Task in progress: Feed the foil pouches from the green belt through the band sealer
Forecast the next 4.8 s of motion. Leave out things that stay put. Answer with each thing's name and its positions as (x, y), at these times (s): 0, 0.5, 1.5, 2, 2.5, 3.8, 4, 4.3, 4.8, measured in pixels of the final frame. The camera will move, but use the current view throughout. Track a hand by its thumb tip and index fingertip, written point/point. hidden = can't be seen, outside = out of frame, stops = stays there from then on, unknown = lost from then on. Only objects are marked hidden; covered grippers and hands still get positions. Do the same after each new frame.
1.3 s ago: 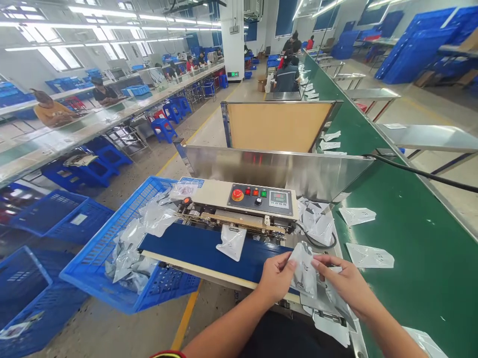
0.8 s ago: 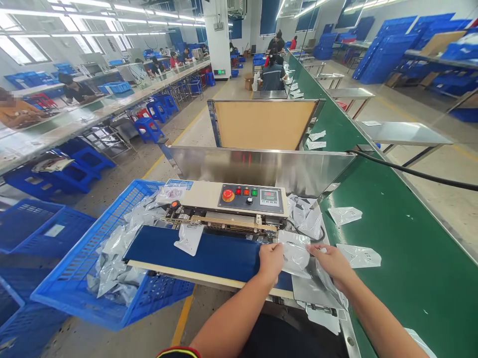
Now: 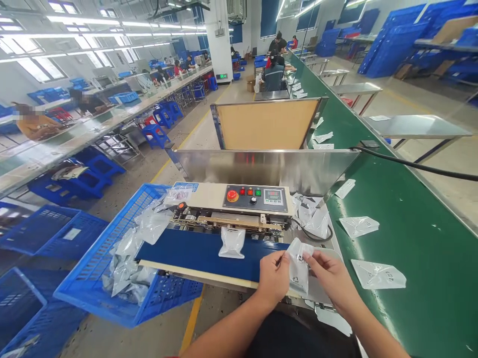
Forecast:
silver foil pouch: (299, 265) (301, 262) (248, 234) (248, 234) (248, 234) hidden hidden hidden hidden
silver foil pouch: hidden hidden hidden outside (413, 349) (256, 247) (243, 244) stops
silver foil pouch: hidden hidden outside outside outside (285, 268) (283, 256) (292, 259) (268, 247)
silver foil pouch: hidden hidden outside outside outside (309, 286) (314, 288) (325, 292) (308, 278)
left hand: (290, 251)/(295, 268) (293, 246)/(291, 262) (248, 235)/(240, 226) (337, 250)/(326, 246) (270, 261)/(265, 258) (279, 262)/(272, 250) (291, 257)/(288, 253) (292, 248)/(295, 261) (264, 237)/(266, 247)
right hand: (303, 250)/(299, 253) (312, 255)/(314, 265) unknown

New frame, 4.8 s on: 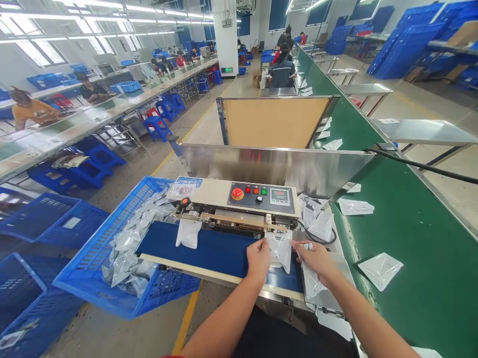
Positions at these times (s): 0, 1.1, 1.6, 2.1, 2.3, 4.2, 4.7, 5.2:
silver foil pouch: (279, 249) (209, 231) (209, 231) hidden hidden hidden hidden hidden
silver foil pouch: (314, 280) (283, 248) (249, 237) (249, 237) (249, 237) hidden hidden hidden
silver foil pouch: (380, 270) (380, 270) (407, 300) (418, 313) (409, 255) (209, 235) (209, 235) hidden
silver foil pouch: (356, 207) (356, 207) (356, 207) (473, 342) (445, 285) (294, 249) (297, 250) (253, 242)
left hand: (268, 236)/(269, 246) (278, 235)/(278, 246) (245, 243)/(241, 238) (256, 263)/(254, 261) (287, 274)/(285, 269) (282, 239)/(280, 255) (287, 240)/(286, 253) (242, 242)/(235, 238)

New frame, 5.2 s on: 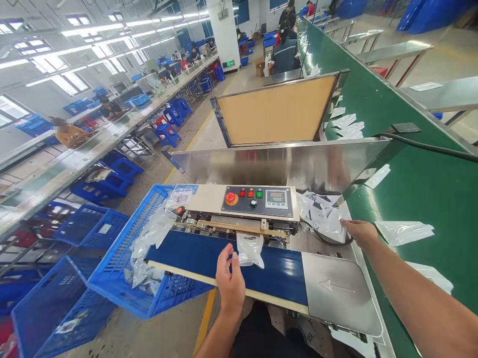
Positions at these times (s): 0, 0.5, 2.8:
silver foil pouch: (334, 225) (312, 260) hidden
left hand: (237, 251)/(233, 245) (303, 250)/(310, 259) (291, 244)/(288, 263)
right hand: (343, 215)/(347, 223) (316, 260)/(318, 267) (309, 250)/(321, 266)

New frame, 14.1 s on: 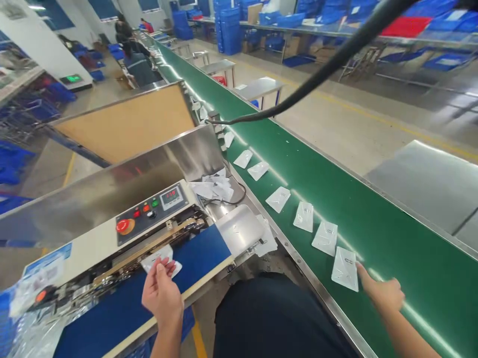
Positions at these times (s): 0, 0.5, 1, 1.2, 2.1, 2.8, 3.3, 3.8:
silver foil pouch: hidden (336, 247) (310, 220) (282, 208) (198, 245) (143, 287) stops
silver foil pouch: (345, 268) (350, 266) (310, 228) (286, 223) hidden (222, 245) (197, 249) (154, 280)
silver foil pouch: (325, 237) (325, 237) (299, 234) (245, 244) hidden (64, 326) (122, 301) (70, 325)
left hand: (161, 262)/(160, 260) (213, 233)/(215, 230) (197, 266)/(199, 262) (225, 250)/(225, 245) (188, 245)/(197, 249) (211, 238)/(220, 254) (179, 254)/(188, 251) (206, 244)/(215, 243)
right hand: (356, 257)/(391, 274) (338, 236)/(349, 240) (310, 212)/(314, 215) (282, 209)/(289, 214) unknown

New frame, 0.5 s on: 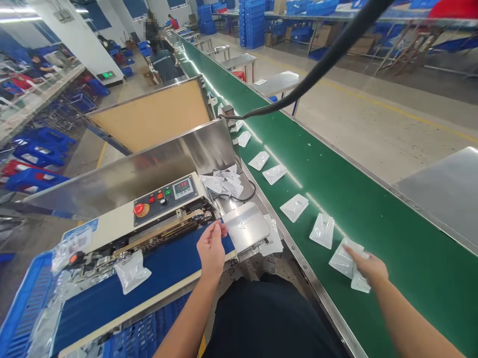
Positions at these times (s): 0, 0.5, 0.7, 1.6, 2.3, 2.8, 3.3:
silver foil pouch: (346, 256) (319, 224) (290, 208) (203, 234) (153, 264) stops
silver foil pouch: (361, 277) (319, 233) (292, 224) hidden (225, 237) (202, 238) (163, 260)
silver foil pouch: (341, 264) (303, 235) (240, 235) hidden (86, 277) (123, 271) (94, 278)
left hand: (218, 224)/(220, 222) (201, 253)/(203, 250) (227, 242)/(229, 237) (195, 233)/(202, 237) (216, 229)/(224, 245) (186, 240)/(195, 239) (210, 234)/(219, 234)
right hand: (350, 245)/(363, 250) (321, 216)/(325, 219) (290, 209)/(297, 215) unknown

